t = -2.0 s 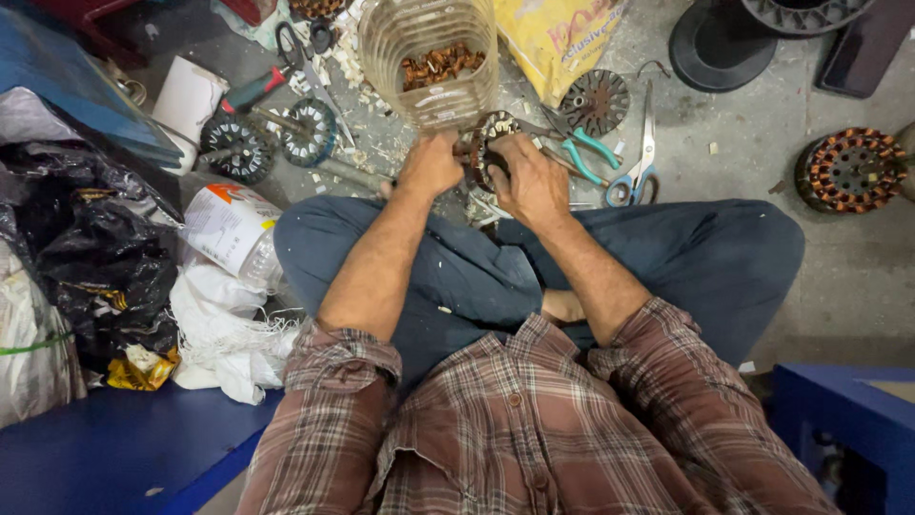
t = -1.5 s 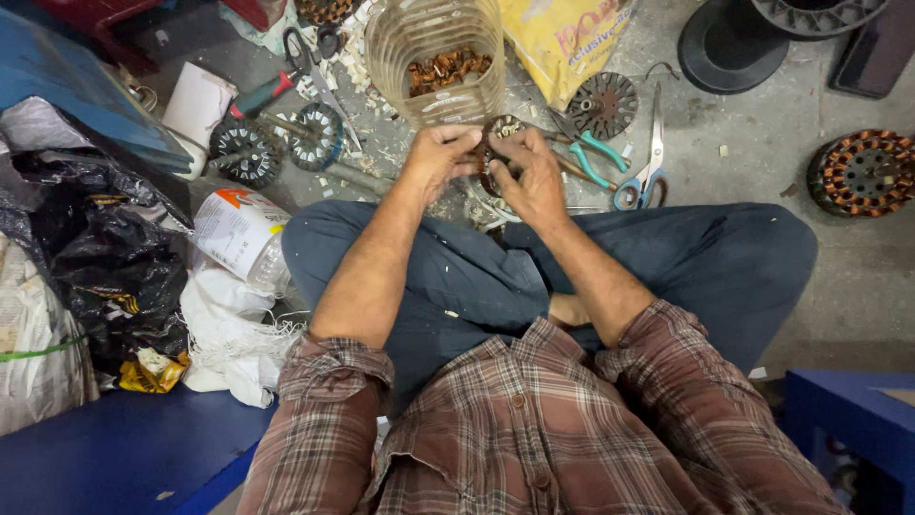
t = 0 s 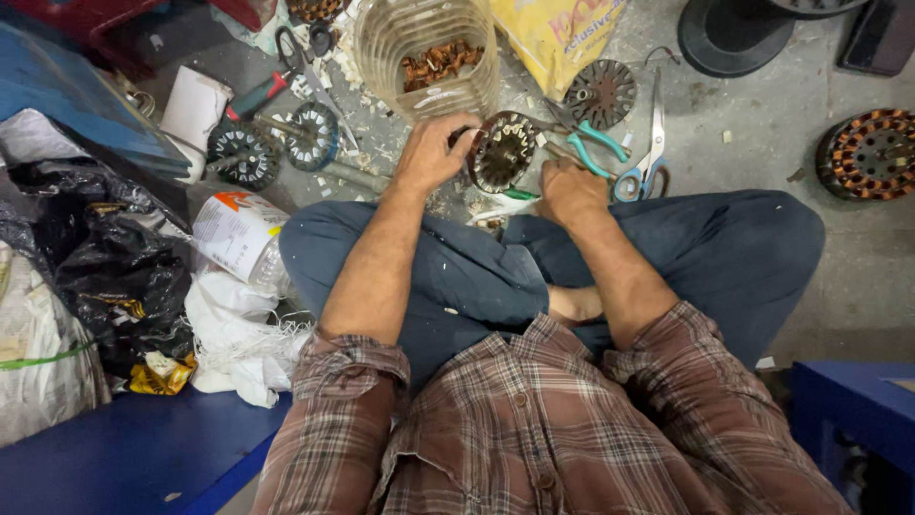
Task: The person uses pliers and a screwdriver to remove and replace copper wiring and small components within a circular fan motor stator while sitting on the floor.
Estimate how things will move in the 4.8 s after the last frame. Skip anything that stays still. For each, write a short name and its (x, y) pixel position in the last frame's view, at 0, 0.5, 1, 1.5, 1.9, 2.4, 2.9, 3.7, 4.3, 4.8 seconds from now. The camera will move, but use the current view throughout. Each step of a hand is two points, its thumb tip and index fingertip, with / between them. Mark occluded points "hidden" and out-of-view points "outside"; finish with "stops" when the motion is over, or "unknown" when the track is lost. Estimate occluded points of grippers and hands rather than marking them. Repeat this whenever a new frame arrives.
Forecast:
green-handled screwdriver: (522, 195) (518, 197) (519, 195) (535, 165) (516, 139) (500, 161) (522, 149) (553, 119) (553, 124) (561, 122)
left hand: (472, 136)/(477, 123) (463, 119)/(471, 121) (478, 121)/(487, 133) (478, 124)/(488, 122) (481, 135)/(490, 126) (482, 132)/(491, 129) (470, 122)/(475, 115) (480, 126)/(486, 125) stops
right hand: (541, 204)/(549, 178) (525, 201)/(541, 177) (529, 165)/(535, 148) (533, 180)/(539, 158) (497, 145)/(508, 134) (498, 167)/(493, 139) (504, 149)/(509, 134) (532, 121)/(548, 108) stops

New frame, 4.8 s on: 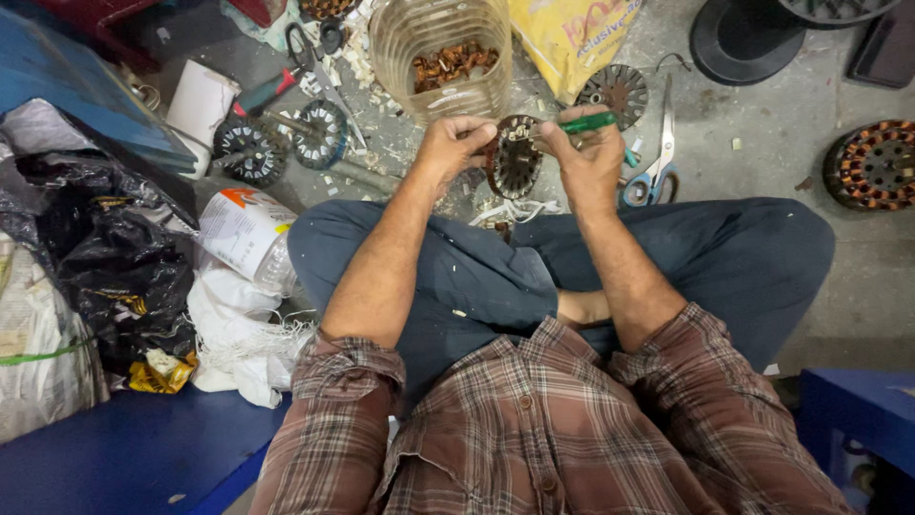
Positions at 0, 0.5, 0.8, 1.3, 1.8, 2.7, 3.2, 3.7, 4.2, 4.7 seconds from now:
green-handled screwdriver: (572, 126) (557, 132) (555, 132) (540, 133) (571, 122) (522, 141) (507, 157) (530, 137) stops
left hand: (491, 129)/(496, 128) (488, 129)/(491, 133) (487, 130)/(492, 128) (486, 128)/(495, 130) (477, 125)/(492, 130) (489, 150)/(500, 138) (481, 148)/(493, 132) (489, 140)/(502, 129) (494, 150)/(501, 140) (493, 147)/(500, 138)
right hand: (543, 129)/(559, 118) (534, 135)/(554, 122) (533, 135)/(552, 122) (522, 135)/(535, 125) (545, 132)/(551, 120) (508, 154)/(528, 151) (505, 168)/(510, 162) (513, 147)/(527, 141) (513, 152)/(525, 147) (517, 147)/(532, 147)

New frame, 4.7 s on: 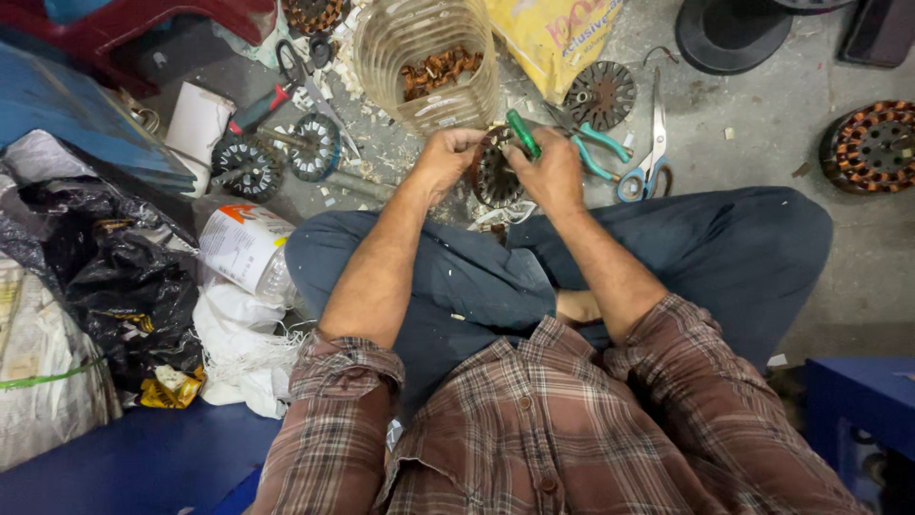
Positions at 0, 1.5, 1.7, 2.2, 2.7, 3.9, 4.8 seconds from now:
round dark fan motor stator with white insulation: (497, 167) (514, 156) stops
green-handled screwdriver: (525, 137) (578, 109) (561, 121) (557, 133) (551, 143) (547, 150) (538, 142)
right hand: (510, 149)/(525, 148) (561, 103)/(541, 107) (536, 122)/(546, 110) (526, 135)/(542, 125) (521, 145)/(531, 139) (525, 148)/(526, 144) (512, 143)/(519, 138)

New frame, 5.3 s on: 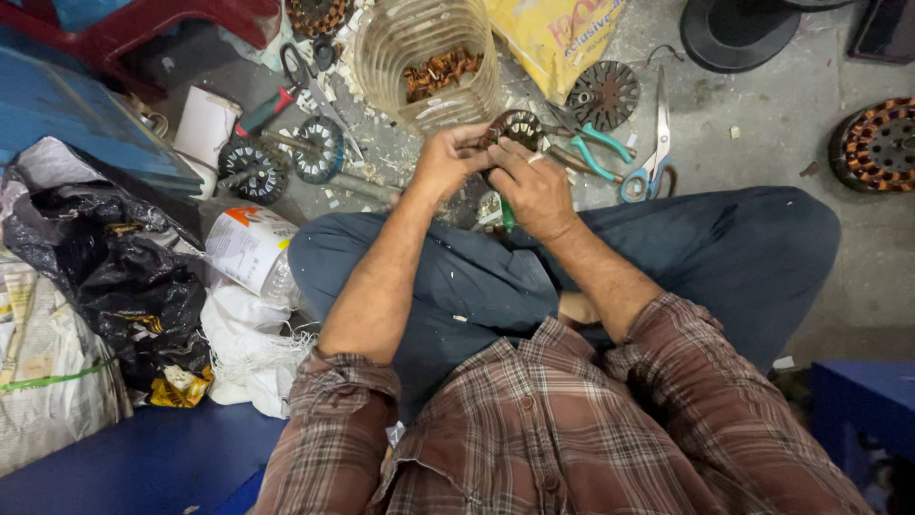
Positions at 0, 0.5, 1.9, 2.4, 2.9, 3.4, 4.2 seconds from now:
round dark fan motor stator with white insulation: (512, 139) (498, 158) (498, 162) (498, 161) (491, 165) (498, 162) (491, 166)
green-handled screwdriver: (508, 210) (555, 131) (546, 148) (547, 144) (525, 129) (549, 146) (528, 149)
left hand: (494, 157)/(493, 127) (483, 154)/(483, 139) (490, 155)/(486, 142) (492, 153)/(487, 135) (492, 154)/(490, 122) (494, 154)/(489, 135) (477, 141)/(482, 134)
right hand: (503, 180)/(498, 176) (543, 139)/(536, 128) (531, 157)/(521, 146) (527, 149)/(528, 134) (497, 134)/(510, 133) (543, 177)/(542, 107) (510, 143)/(519, 140)

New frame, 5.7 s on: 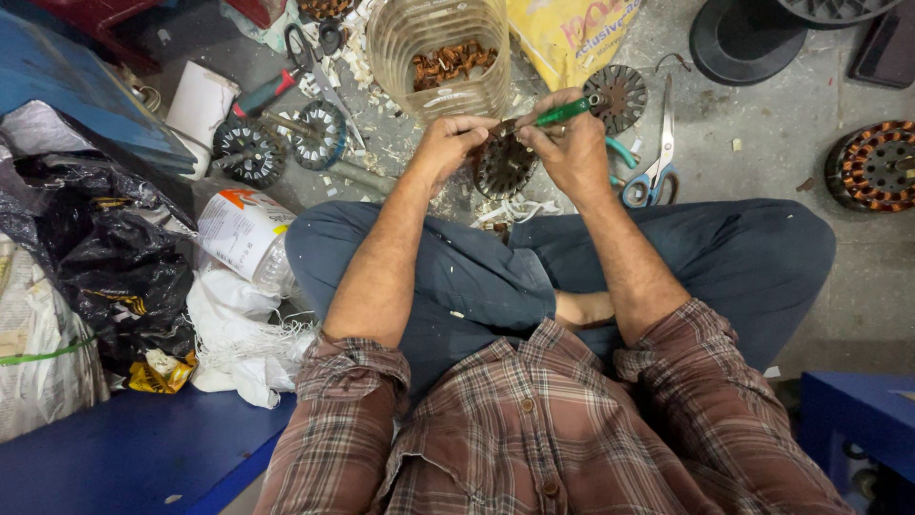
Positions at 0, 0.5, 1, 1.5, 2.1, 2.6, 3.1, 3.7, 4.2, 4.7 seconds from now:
green-handled screwdriver: (552, 116) (544, 118) (541, 116) (539, 117) (532, 129) (564, 114) (556, 117) (553, 128) (566, 116) (552, 122)
right hand: (525, 130)/(542, 109) (519, 132)/(535, 115) (518, 130)/(534, 108) (515, 129)/(534, 107) (511, 135)/(527, 121) (537, 124)/(558, 105) (528, 123)/(544, 111) (526, 129)/(534, 125) (536, 120)/(548, 110) (526, 123)/(536, 115)

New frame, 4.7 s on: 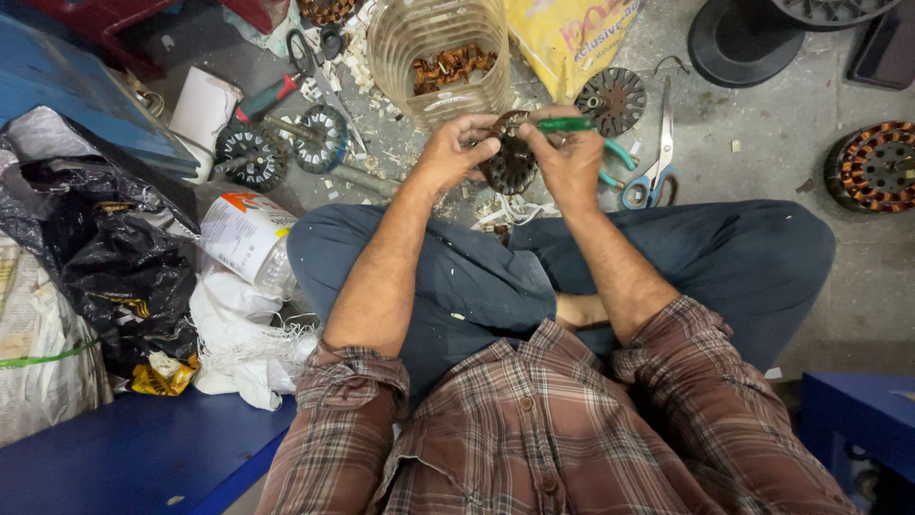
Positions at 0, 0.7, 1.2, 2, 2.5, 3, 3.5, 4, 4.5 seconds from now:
green-handled screwdriver: (550, 124) (561, 115) (557, 116) (551, 115) (539, 120) (535, 120) (528, 127) (547, 115) (533, 122)
right hand: (524, 126)/(534, 118) (531, 125)/(543, 111) (530, 126)/(542, 113) (527, 124)/(538, 111) (520, 132)/(526, 120) (519, 129)/(525, 121) (510, 132)/(519, 123) (523, 127)/(533, 119) (518, 143)/(527, 137)

